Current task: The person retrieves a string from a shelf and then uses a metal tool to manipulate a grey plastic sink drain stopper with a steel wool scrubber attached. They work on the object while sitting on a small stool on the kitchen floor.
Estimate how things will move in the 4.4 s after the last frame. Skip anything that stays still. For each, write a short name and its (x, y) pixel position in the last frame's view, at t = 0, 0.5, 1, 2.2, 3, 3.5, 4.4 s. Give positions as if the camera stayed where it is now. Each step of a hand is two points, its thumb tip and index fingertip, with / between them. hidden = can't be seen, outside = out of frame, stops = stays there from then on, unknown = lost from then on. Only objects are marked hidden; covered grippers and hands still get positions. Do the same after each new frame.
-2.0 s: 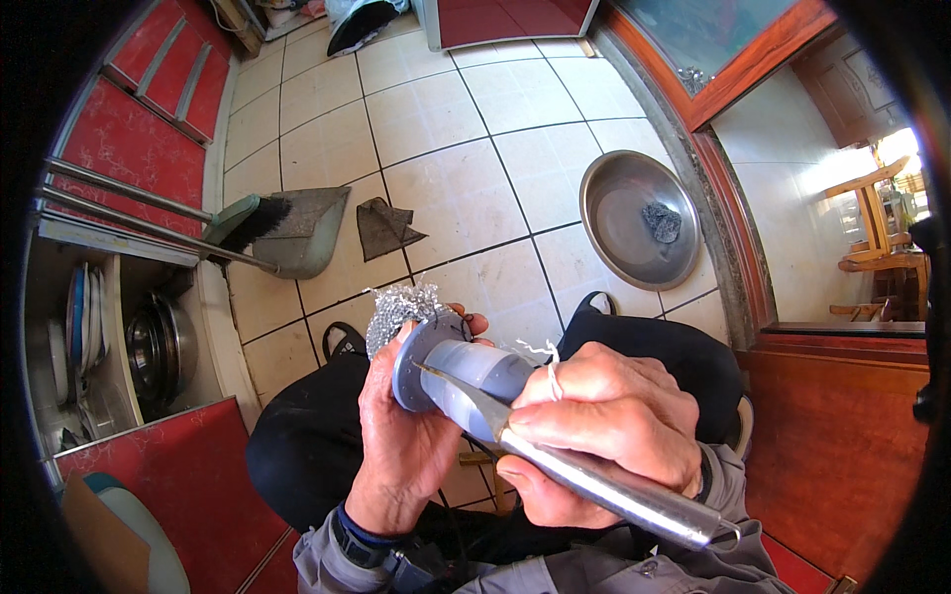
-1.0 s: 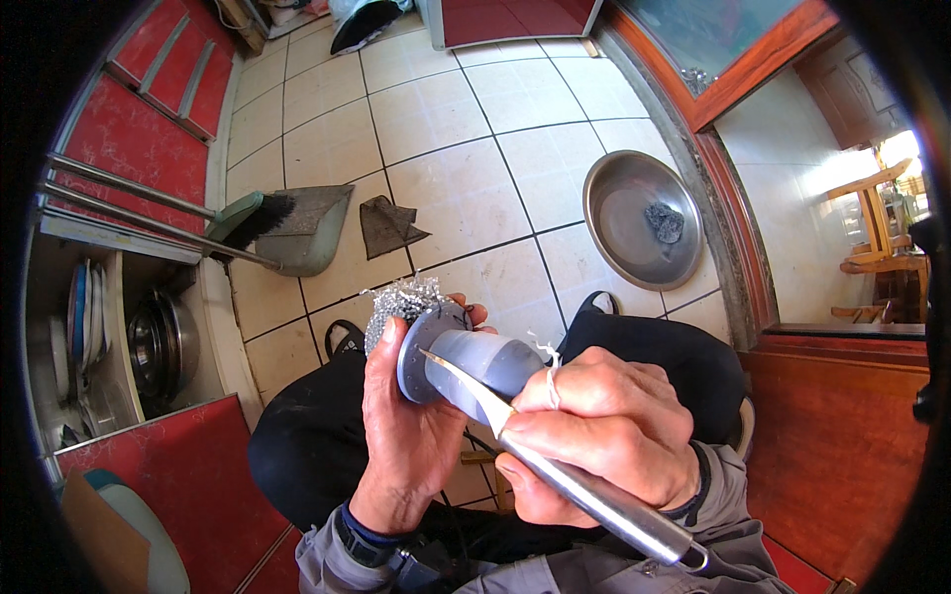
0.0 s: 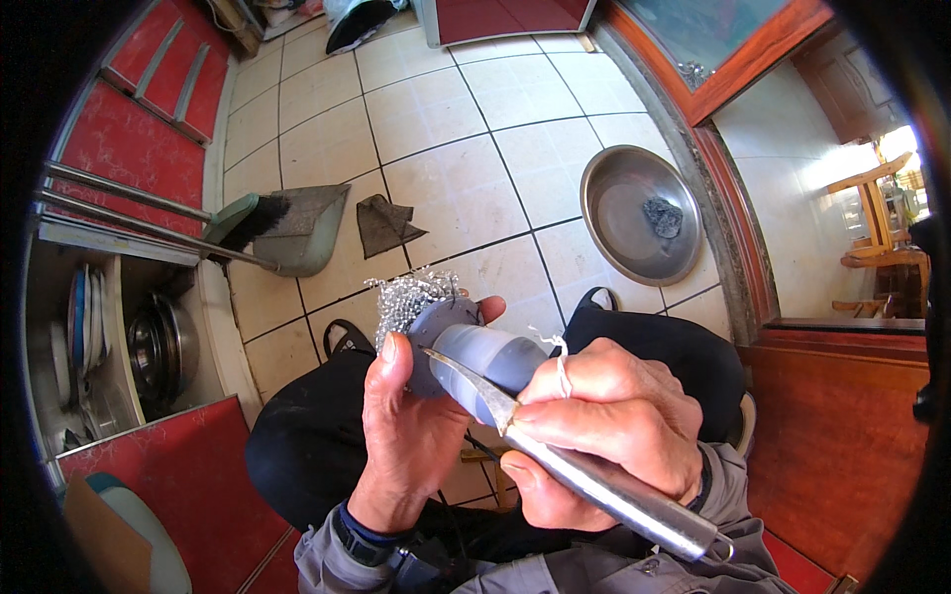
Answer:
grey plastic holder with steel wool scrubber: (453, 350) (461, 347) (466, 345) (467, 344) (480, 375) (483, 374) (479, 364)
small steel-handled knife: (576, 468) (607, 445) (609, 444) (595, 453) (627, 444) (622, 440) (637, 447)
white string: (562, 361) (585, 338) (586, 334) (578, 345) (593, 343) (590, 340) (614, 343)
left hand: (381, 336)/(464, 295) (379, 346)/(473, 293) (392, 340)/(478, 296) (397, 335)/(476, 294) (391, 329)/(507, 311) (400, 336)/(509, 314) (397, 335)/(496, 304)
right hand: (509, 452)/(529, 411) (522, 436)/(567, 387) (525, 432)/(570, 383) (508, 440)/(560, 389) (531, 450)/(588, 389) (529, 440)/(582, 387) (549, 448)/(606, 391)

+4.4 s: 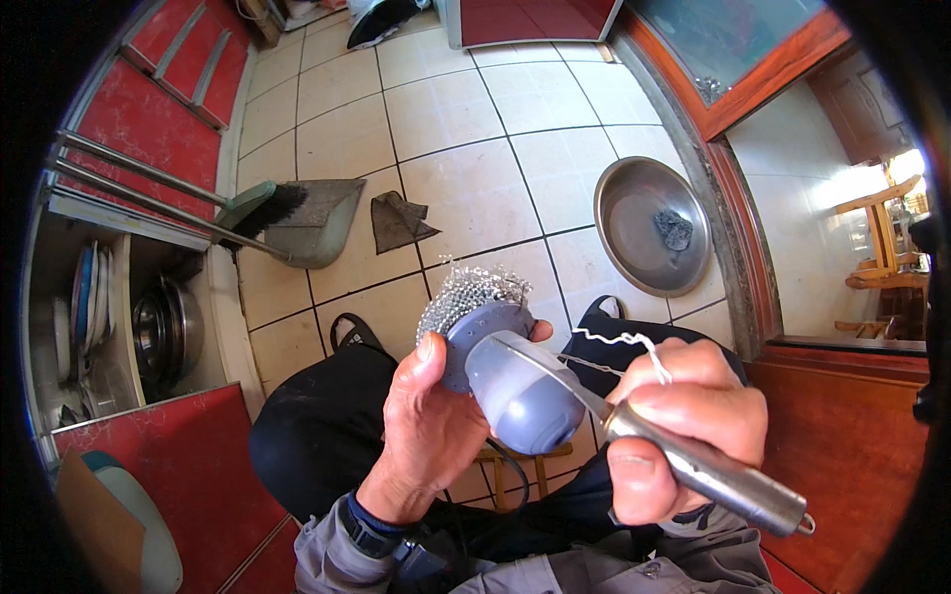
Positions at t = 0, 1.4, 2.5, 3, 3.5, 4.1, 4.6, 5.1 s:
grey plastic holder with steel wool scrubber: (498, 361) (495, 346) (501, 360) (499, 360) (478, 328) (465, 319) (467, 337) (463, 344)
small steel-handled knife: (654, 443) (644, 426) (644, 431) (640, 431) (625, 428) (628, 362) (635, 340) (628, 354)
white string: (636, 343) (615, 337) (616, 339) (613, 339) (607, 335) (610, 306) (609, 290) (598, 301)
left hand: (420, 327)/(515, 303) (425, 333)/(502, 294) (421, 333)/(516, 303) (424, 332)/(513, 300) (432, 359)/(466, 279) (455, 361)/(448, 272) (479, 396)/(440, 284) (472, 386)/(438, 301)
right hand: (569, 442)/(627, 388) (556, 434)/(613, 372) (554, 442)/(615, 383) (551, 435)/(610, 383) (561, 431)/(603, 386) (642, 381)/(644, 337) (664, 339)/(652, 315) (646, 358)/(639, 328)

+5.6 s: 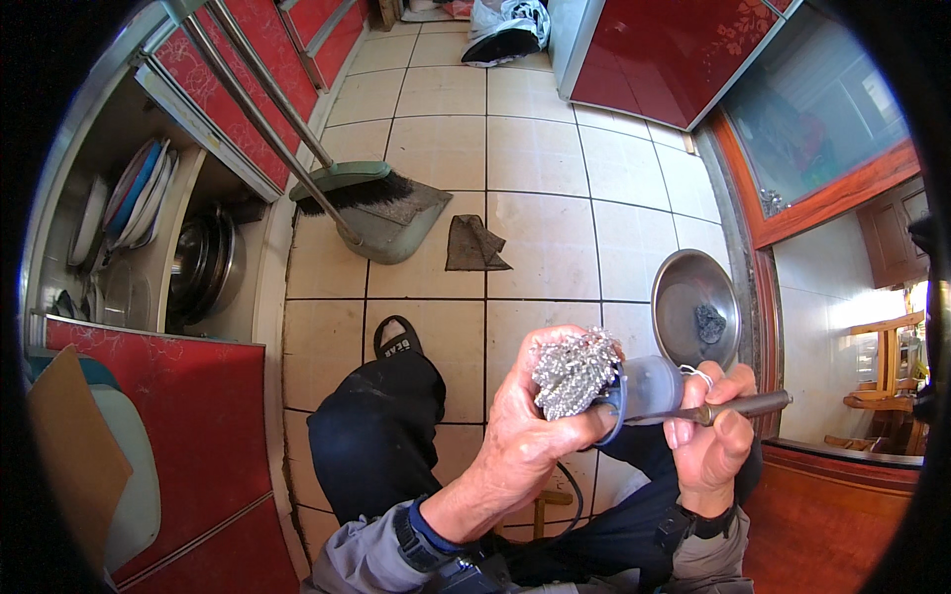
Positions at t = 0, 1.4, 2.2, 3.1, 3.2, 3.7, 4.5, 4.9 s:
grey plastic holder with steel wool scrubber: (603, 383) (619, 367) (621, 369) (630, 401) (628, 403) (629, 402) (630, 397) (637, 375)
small steel-handled knife: (710, 413) (734, 401) (731, 436) (750, 439) (753, 437) (750, 439) (750, 437) (746, 444)
white string: (695, 373) (716, 362) (727, 378) (741, 380) (744, 379) (740, 379) stops
left hand: (612, 427)/(591, 342) (629, 404)/(605, 328) (593, 368)/(627, 355) (594, 358)/(626, 365) (591, 358)/(626, 365) (597, 366)/(631, 367) (598, 361)/(630, 361) (618, 389)/(625, 351)
right hand: (727, 417)/(717, 398) (748, 402)/(738, 381) (699, 437)/(733, 403) (710, 436)/(747, 399) (714, 434)/(748, 399) (710, 429)/(740, 402) (712, 426)/(742, 400) (716, 436)/(742, 406)

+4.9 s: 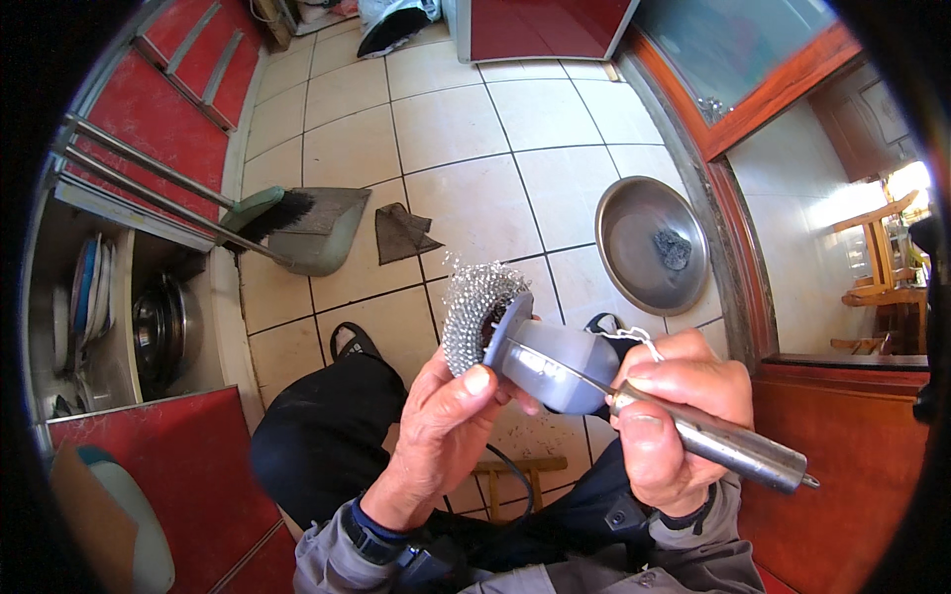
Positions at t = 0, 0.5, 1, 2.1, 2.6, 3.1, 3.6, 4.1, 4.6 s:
grey plastic holder with steel wool scrubber: (520, 342) (486, 328) (472, 330) (475, 343) (482, 343) (483, 347) (488, 349) (491, 349) (482, 342)
small steel-handled knife: (661, 416) (636, 362) (614, 379) (626, 353) stops
white string: (636, 336) (618, 316) (601, 323) (603, 313) (603, 310) (603, 313) (605, 313) (607, 306) (600, 302)
left hand: (479, 368)/(515, 313) (486, 383)/(456, 280) (472, 370)/(446, 287) (500, 393)/(444, 299) (505, 393)/(453, 301) (507, 395)/(453, 304) (510, 402)/(454, 303) (528, 424)/(457, 295) (514, 405)/(446, 290)
right hand: (612, 409)/(647, 364) (659, 360)/(649, 336) (636, 387)/(632, 354) (641, 363)/(637, 331) (649, 359)/(638, 330) (645, 364)/(641, 335) (648, 360)/(642, 331) stops

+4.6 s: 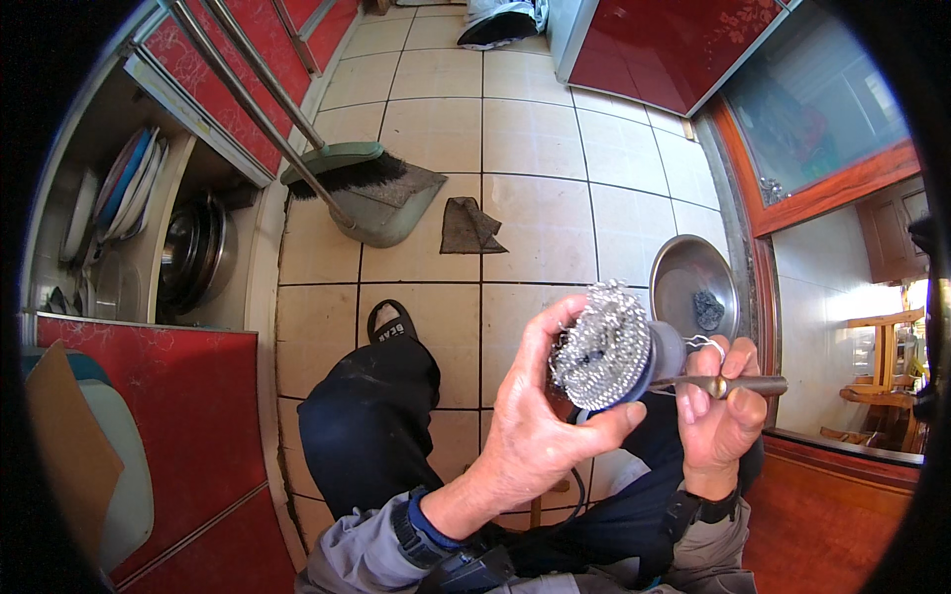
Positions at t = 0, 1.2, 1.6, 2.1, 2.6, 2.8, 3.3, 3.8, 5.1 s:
grey plastic holder with steel wool scrubber: (617, 353) (621, 352) (617, 356) (617, 361) (618, 363) (618, 364) (620, 366) (608, 368) (608, 380)
small steel-handled knife: (719, 386) (734, 377) (734, 374) (736, 374) (738, 371) (738, 369) (743, 376) (740, 382) (741, 386)
white string: (704, 342) (720, 341) (722, 343) (722, 348) (717, 349) (717, 350) (719, 355) stops
left hand: (637, 413)/(587, 298) (614, 364)/(606, 319) (605, 356)/(607, 326) (604, 343)/(607, 326) (607, 344)/(609, 325) (606, 342)/(607, 325) (603, 341)/(608, 323) (565, 319)/(608, 330) (547, 309)/(618, 355)
right hand: (740, 395)/(732, 371) (753, 390)/(741, 354) (759, 388)/(744, 355) (755, 385)/(745, 346) (755, 380)/(739, 347) (757, 380)/(739, 346) (763, 382)/(743, 357) (750, 391)/(739, 361) (730, 395)/(738, 363)

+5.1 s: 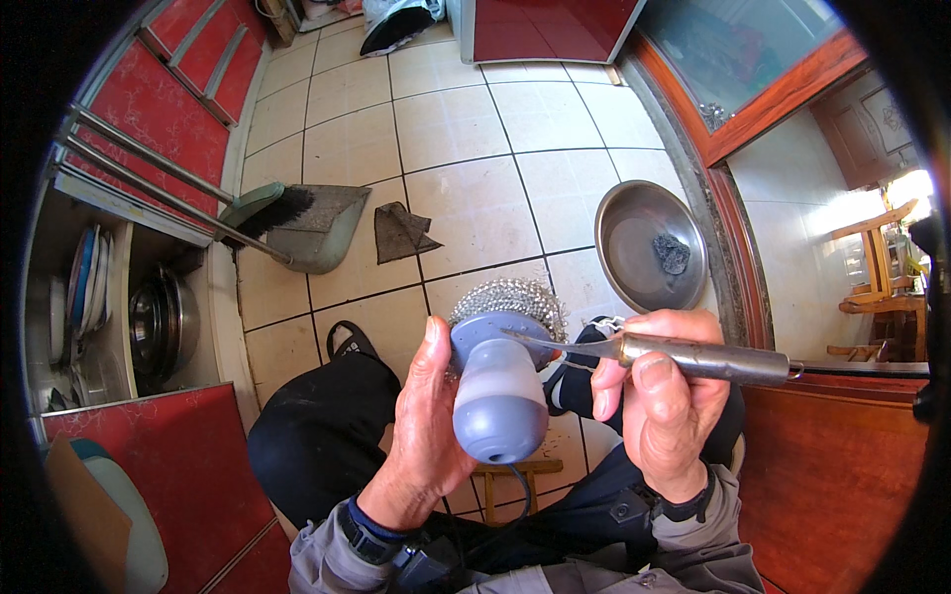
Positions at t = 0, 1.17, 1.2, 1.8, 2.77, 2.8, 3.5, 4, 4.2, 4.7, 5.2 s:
grey plastic holder with steel wool scrubber: (502, 368) (499, 373) (498, 373) (488, 367) (522, 437) (523, 437) (464, 436) (435, 395) (435, 392) (471, 389) (504, 408)
small steel-handled knife: (651, 352) (656, 356) (657, 356) (665, 338) (613, 380) (607, 381) (626, 322) (572, 301) (551, 314) (530, 342) hidden
white string: (606, 327) (610, 326) (610, 326) (630, 309) (570, 384) (569, 386) (492, 365) (430, 315) (423, 318) (467, 315) (518, 335)
left hand: (412, 310)/(513, 337) (420, 314)/(520, 331) (417, 314)/(517, 332) (415, 310)/(503, 326) (559, 404)/(571, 364) (559, 402)/(570, 372) (465, 367)/(485, 380) (383, 324)/(414, 332) (384, 329)/(408, 337) (451, 341)/(468, 350) (513, 353)/(522, 365)
right hand: (636, 366)/(643, 324) (638, 370)/(646, 323) (639, 370)/(646, 323) (701, 336)/(661, 310) (632, 353)/(597, 384) (627, 353)/(595, 384) (631, 309)/(617, 338) (559, 299)/(566, 311) (536, 325)/(550, 330) (524, 357)/(536, 356) (528, 326)/(497, 320)

